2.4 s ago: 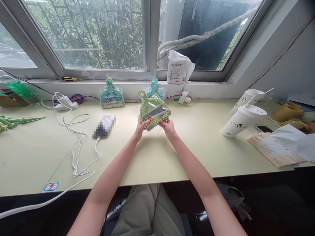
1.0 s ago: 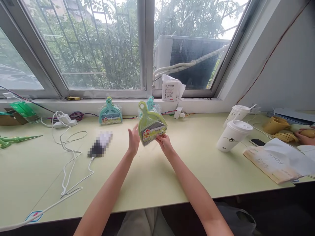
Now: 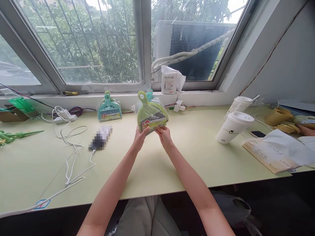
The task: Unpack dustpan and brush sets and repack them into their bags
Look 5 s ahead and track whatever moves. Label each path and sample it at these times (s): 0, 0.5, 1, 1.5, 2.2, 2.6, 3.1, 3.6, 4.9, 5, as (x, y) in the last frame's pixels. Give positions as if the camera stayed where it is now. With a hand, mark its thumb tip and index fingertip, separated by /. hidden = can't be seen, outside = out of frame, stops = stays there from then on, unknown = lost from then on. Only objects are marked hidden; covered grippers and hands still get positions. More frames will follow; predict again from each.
green dustpan and brush set in clear bag: (152, 115) (155, 115) (150, 118) (151, 118) (151, 120) (151, 120) (151, 120) (143, 122) (149, 128) (148, 129)
left hand: (146, 125)/(146, 118) (149, 131)/(150, 123) (145, 127)/(144, 121) (145, 128)/(143, 122) (146, 129)/(143, 125) (145, 129)/(143, 124) (146, 130)/(143, 125) (138, 130)/(135, 125) (143, 138)/(142, 125) (145, 139)/(145, 130)
right hand: (156, 126)/(158, 124) (158, 125)/(160, 125) (155, 128)/(157, 126) (155, 128)/(157, 126) (155, 128)/(156, 127) (155, 128)/(157, 127) (155, 129)/(157, 127) (161, 129)/(158, 127) (162, 129)/(160, 131) (161, 129)/(160, 131)

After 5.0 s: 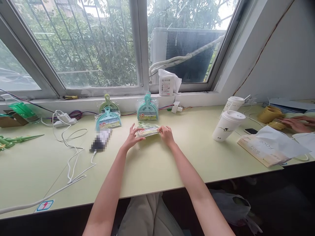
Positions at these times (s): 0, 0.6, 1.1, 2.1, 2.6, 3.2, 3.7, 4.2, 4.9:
green dustpan and brush set in clear bag: (147, 130) (146, 129) (147, 129) (145, 130) (146, 131) (146, 131) (147, 125) (150, 125) (148, 123)
left hand: (145, 138)/(144, 130) (142, 133)/(141, 131) (140, 133)/(138, 135) (138, 135)/(138, 133) (139, 135)/(139, 133) (138, 136)/(133, 128) (139, 135)/(136, 128) (143, 138)/(141, 130) (137, 132)/(137, 130)
right hand: (160, 130)/(159, 131) (156, 134)/(154, 133) (155, 134)/(154, 134) (158, 132)/(155, 133) (157, 133)/(155, 134) (156, 134)/(157, 136) (157, 132)/(157, 129) (161, 130)/(159, 130) (159, 129)/(158, 127)

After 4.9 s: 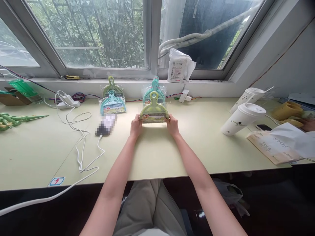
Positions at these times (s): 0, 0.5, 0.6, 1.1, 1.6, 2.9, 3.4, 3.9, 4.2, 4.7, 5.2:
green dustpan and brush set in clear bag: (154, 111) (152, 112) (152, 112) (153, 112) (153, 112) (153, 99) (152, 96) stops
left hand: (143, 120)/(143, 118) (140, 120)/(142, 118) (141, 120)/(142, 118) (141, 120)/(142, 117) (144, 122)/(141, 116) (148, 109)/(144, 105) (146, 104)/(141, 99) (147, 103)/(143, 99) stops
right hand: (166, 118)/(165, 116) (164, 123)/(162, 118) (165, 122)/(162, 118) (166, 119)/(165, 121) (166, 119)/(165, 120) (163, 109)/(164, 108) (162, 105)/(165, 98) (158, 104)/(165, 98) (159, 107)/(164, 97) (160, 106)/(165, 98) (162, 106)/(165, 99)

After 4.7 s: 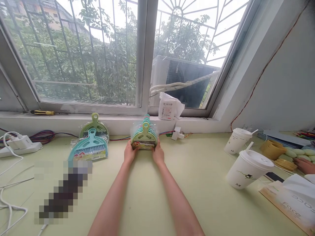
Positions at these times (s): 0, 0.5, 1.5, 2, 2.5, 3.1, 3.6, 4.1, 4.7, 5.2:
teal dustpan: (90, 148) (90, 148) (90, 148) (89, 143) (88, 138) (150, 157) (155, 168) (150, 178) (151, 190) (160, 169)
small teal brush: (90, 147) (90, 147) (90, 147) (89, 142) (88, 137) (150, 156) (155, 167) (149, 177) (150, 189) (159, 168)
colorful label card: (90, 156) (90, 156) (90, 156) (89, 151) (88, 146) (155, 172) (163, 183) (160, 193) (165, 203) (169, 182)
clear plastic bag: (90, 148) (90, 148) (90, 148) (89, 143) (88, 138) (150, 158) (156, 170) (148, 179) (133, 186) (75, 188)
left hand: (139, 147)/(134, 139) (138, 146)/(134, 139) (85, 157)/(79, 149) unknown
right hand: (153, 147)/(158, 138) (155, 148)/(159, 139) (154, 156)/(164, 147) (153, 184)/(149, 177) (153, 183)/(149, 177) (156, 187)/(150, 180) (164, 173)/(168, 168) (162, 181)/(161, 173) (164, 189)/(161, 179) (169, 172)/(171, 168)

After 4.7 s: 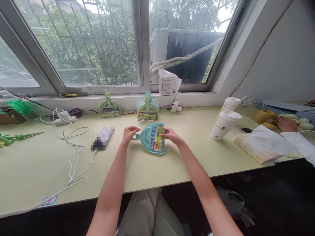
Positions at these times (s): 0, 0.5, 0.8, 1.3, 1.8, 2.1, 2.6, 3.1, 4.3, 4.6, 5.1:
teal dustpan: (152, 138) (159, 129) (153, 132) (153, 135) (155, 135) (155, 136) (144, 134) (145, 136) (166, 137) stops
small teal brush: (151, 138) (158, 128) (153, 132) (153, 135) (156, 136) (158, 137) (172, 135) (176, 137) (165, 136) stops
colorful label card: (158, 139) (162, 132) (160, 133) (176, 125) stops
clear plastic bag: (140, 136) (107, 134) stops
left hand: (140, 128)/(139, 128) (126, 124)/(120, 120) (146, 129)/(147, 129) (145, 128)/(147, 127) (153, 131)/(153, 125) (155, 130)/(155, 126) (134, 130)/(136, 130) (132, 130)/(133, 131) (155, 138)/(155, 139) (150, 137)/(154, 136) (150, 138)/(154, 138)
right hand: (159, 135)/(158, 132) (164, 129)/(166, 127) (162, 131)/(163, 133) (176, 123)/(169, 127) (157, 129)/(158, 127) (157, 129)/(158, 130) (170, 128)/(172, 129) (173, 132)/(175, 132) (160, 136)/(161, 135) stops

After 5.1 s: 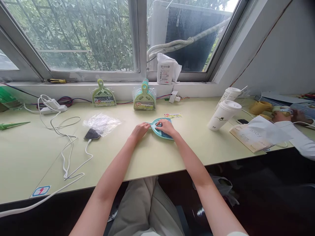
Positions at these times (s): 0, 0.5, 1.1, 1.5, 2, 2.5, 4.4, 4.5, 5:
teal dustpan: (161, 128) (158, 126) (140, 117) (146, 120) (147, 118) (147, 118) (151, 123) (152, 122) (148, 120)
small teal brush: (161, 128) (158, 127) (140, 117) (146, 120) (146, 117) (147, 117) (150, 123) (151, 121) (147, 119)
colorful label card: (172, 116) (172, 116) (161, 125) (167, 114) (153, 121) (153, 121) (156, 123) (156, 122) (150, 122)
clear plastic bag: (102, 124) (102, 124) (102, 124) (102, 124) (102, 124) (102, 124) (120, 123) (121, 121) (128, 120)
left hand: (146, 128)/(151, 128) (156, 124)/(155, 119) (137, 119)/(135, 116) (144, 119)/(142, 117) (147, 122)/(144, 117) (147, 123)/(145, 117) (127, 124)/(129, 124) (127, 123)/(128, 123) (140, 120)/(142, 122)
right hand: (156, 128)/(156, 127) (158, 118)/(158, 118) (161, 122)/(161, 121) (168, 114)/(167, 113) (148, 124)/(149, 117) (153, 120)/(156, 117) (158, 124)/(158, 120) (158, 123)/(159, 119) (150, 124)/(152, 121)

